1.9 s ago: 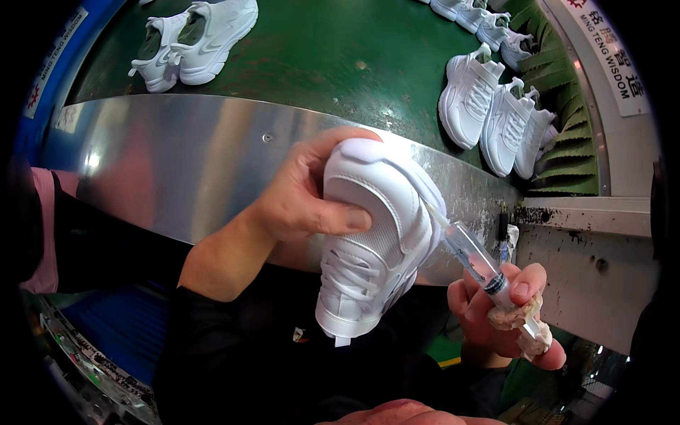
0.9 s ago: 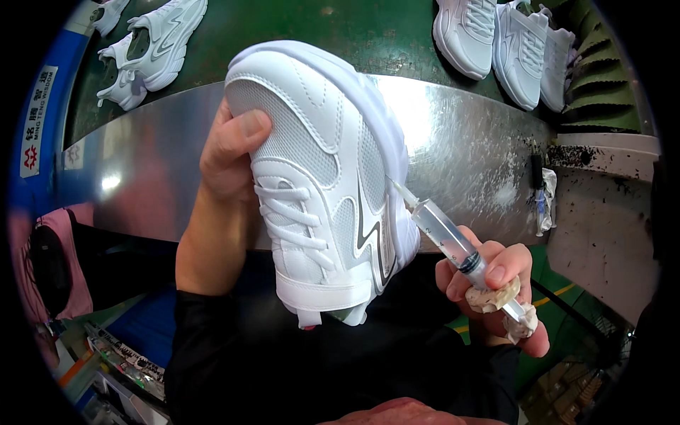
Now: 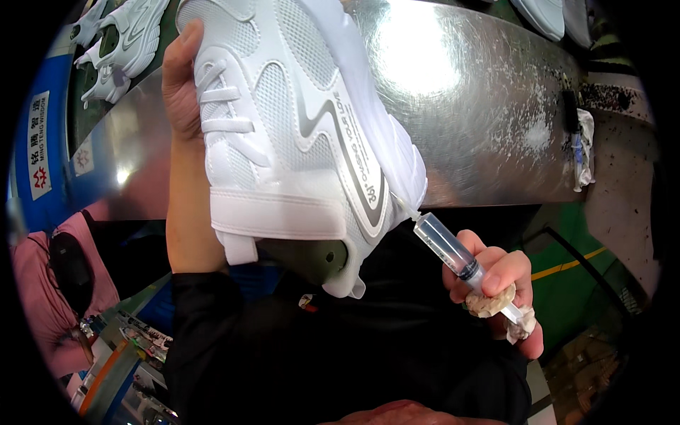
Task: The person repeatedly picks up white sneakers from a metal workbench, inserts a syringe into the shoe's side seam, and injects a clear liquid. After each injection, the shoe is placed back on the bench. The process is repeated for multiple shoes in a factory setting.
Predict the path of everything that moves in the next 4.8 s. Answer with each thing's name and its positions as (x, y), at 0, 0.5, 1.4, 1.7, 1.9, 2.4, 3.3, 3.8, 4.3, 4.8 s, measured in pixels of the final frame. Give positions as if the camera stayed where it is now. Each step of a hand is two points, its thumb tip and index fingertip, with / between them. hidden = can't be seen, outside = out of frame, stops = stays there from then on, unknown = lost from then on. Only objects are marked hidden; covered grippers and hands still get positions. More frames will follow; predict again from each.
left hand: (184, 33)/(232, 4) (180, 42)/(242, 18) (194, 235)/(206, 198) (234, 276)/(245, 222) (252, 283)/(267, 219) (284, 296)/(304, 229) (314, 285)/(352, 245) (402, 275)/(439, 239) (451, 244)/(478, 209) (460, 232)/(496, 213)
right hand: (544, 359)/(484, 286) (525, 350)/(471, 282) (429, 360)/(413, 264) (430, 357)/(420, 262) (430, 360)/(417, 265) (424, 381)/(407, 291) outside/(437, 367) outside/(483, 397) outside/(484, 373) (426, 364)/(448, 346)

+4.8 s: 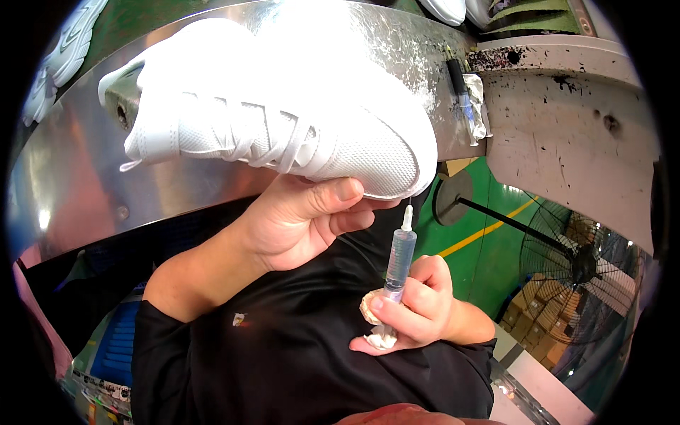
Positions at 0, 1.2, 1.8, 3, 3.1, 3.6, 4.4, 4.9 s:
white sneaker: (276, 112) (276, 112) (276, 112) (276, 112) (276, 112) outside outside outside
white sneaker: (72, 45) (72, 45) (72, 45) (72, 45) (72, 45) (72, 45) (90, 10) (168, 80)
left hand: (343, 179)/(380, 161) (132, 277)/(151, 226) (133, 278)/(159, 226) (131, 282)/(156, 227) (133, 262)/(160, 222) outside unknown
right hand: (360, 329)/(373, 301) (430, 219)/(439, 141) (476, 254)/(359, 166) (400, 303)/(303, 200) (435, 299)/(354, 176) (377, 150)/(415, 90) (366, 159)/(407, 90) (392, 214)/(417, 135)

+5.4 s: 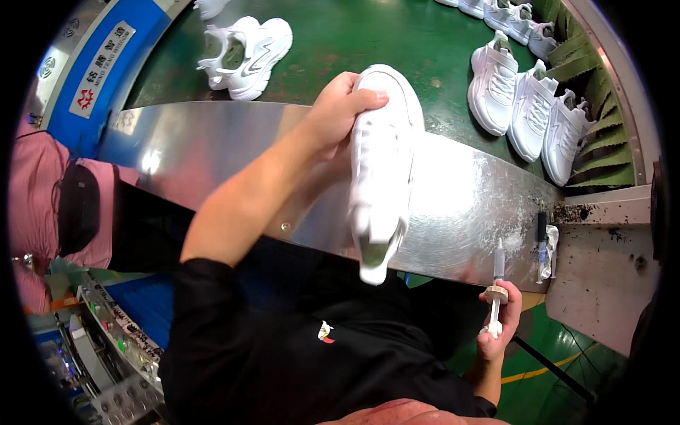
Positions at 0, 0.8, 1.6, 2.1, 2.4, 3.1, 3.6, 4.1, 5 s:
white sneaker: (382, 170) (390, 224) (386, 218) (369, 203) (367, 199) (363, 197) (357, 210) (341, 213) (316, 220)
left hand: (376, 93)/(383, 90) (356, 209)/(384, 129) (354, 196)/(373, 113) (337, 161)/(359, 110) (334, 150)/(363, 117) (323, 123)/(361, 116) (316, 101)/(353, 104) (298, 111)/(325, 112) (232, 204)/(245, 192)
right hand: (483, 342)/(502, 278) (600, 319)/(527, 233) (581, 328)/(525, 230) (559, 329)/(499, 251) (549, 331)/(490, 257) (514, 342)/(470, 284) (496, 372)/(455, 315) (481, 375)/(449, 317) (426, 364)/(424, 297)

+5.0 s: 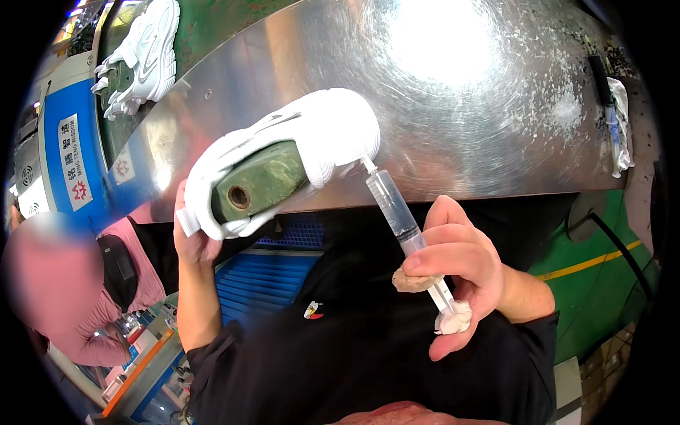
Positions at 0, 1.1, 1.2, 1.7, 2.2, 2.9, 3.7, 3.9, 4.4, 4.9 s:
white sneaker: (278, 165) (292, 181) (294, 182) (289, 191) (314, 186) (368, 164) (359, 119) (352, 130) outside outside
left hand: (187, 199)/(199, 176) (280, 286)/(305, 213) (290, 290)/(314, 212) (314, 293)/(351, 230) (372, 286)/(394, 249) (434, 250)/(468, 207) (438, 226)/(487, 192) (415, 257)/(452, 207) (351, 78)/(356, 31) (171, 70)/(150, 74)
right hand: (429, 359)/(408, 263) (408, 371)/(385, 279) (406, 375)/(386, 284) (417, 420)/(388, 328) outside/(454, 405) outside/(476, 401) (436, 360)/(449, 350) (452, 352)/(492, 349) (491, 187)/(538, 118) (502, 201)/(549, 121)

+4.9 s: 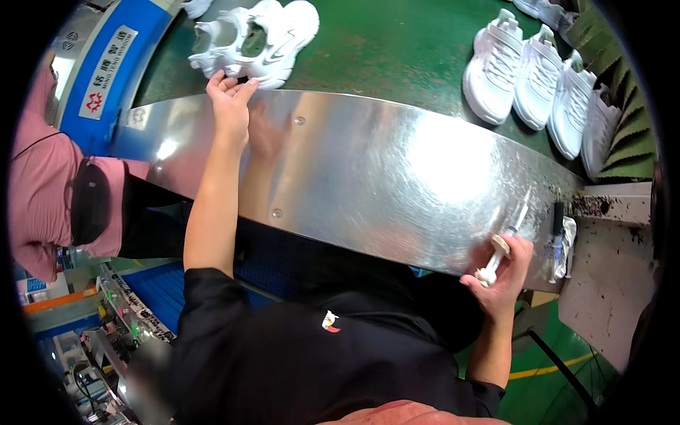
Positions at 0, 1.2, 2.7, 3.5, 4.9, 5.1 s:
white sneaker: (278, 45) (360, 146) (322, 203) (335, 180) (340, 198) (339, 198)
left hand: (263, 83)/(239, 71) (349, 78)/(338, 81) (311, 197)/(345, 108) (302, 143)/(331, 96) (286, 86)/(324, 80) (289, 88)/(329, 84)
right hand: (459, 281)/(504, 237) (492, 343)/(518, 281) outside/(460, 283) (520, 376)/(462, 266) (467, 390)/(431, 319) (458, 389)/(428, 322)

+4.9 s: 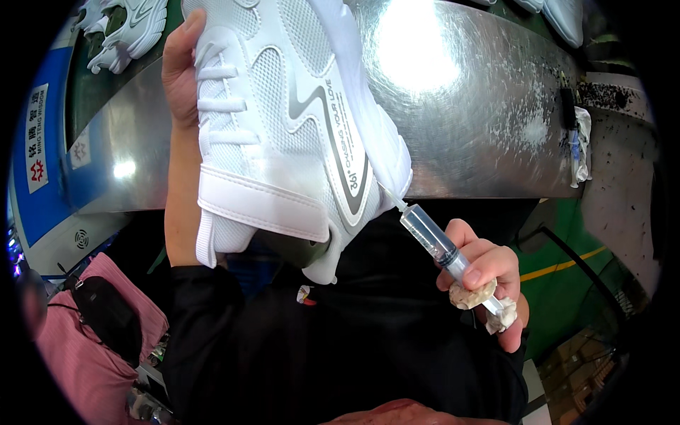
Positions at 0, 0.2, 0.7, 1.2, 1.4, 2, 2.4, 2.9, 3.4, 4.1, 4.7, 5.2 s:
white sneaker: (292, 133) (291, 133) (259, 147) (259, 173) (273, 182) (284, 177) (284, 181) (279, 187) (293, 191) (355, 173) (370, 142) (358, 125)
left hand: (173, 27)/outside (178, 26)/outside (153, 120)/(182, 98) (189, 233)/(197, 195) (227, 266)/(239, 217) (276, 285)/(295, 217) (295, 294)/(327, 227) (300, 296)/(342, 230) (311, 281)/(345, 244) (414, 252)/(449, 219) (432, 227)/(467, 208) (439, 233)/(464, 201)
right hand: (518, 355)/(463, 277) (507, 353)/(459, 278) (455, 349)/(430, 264) (413, 342)/(400, 251) (416, 338)/(404, 248) (415, 365)/(396, 281) (408, 374)/(388, 289) (432, 411)/(401, 330) outside/(421, 369) outside/(465, 382) (417, 354)/(435, 341) (426, 354)/(466, 341)

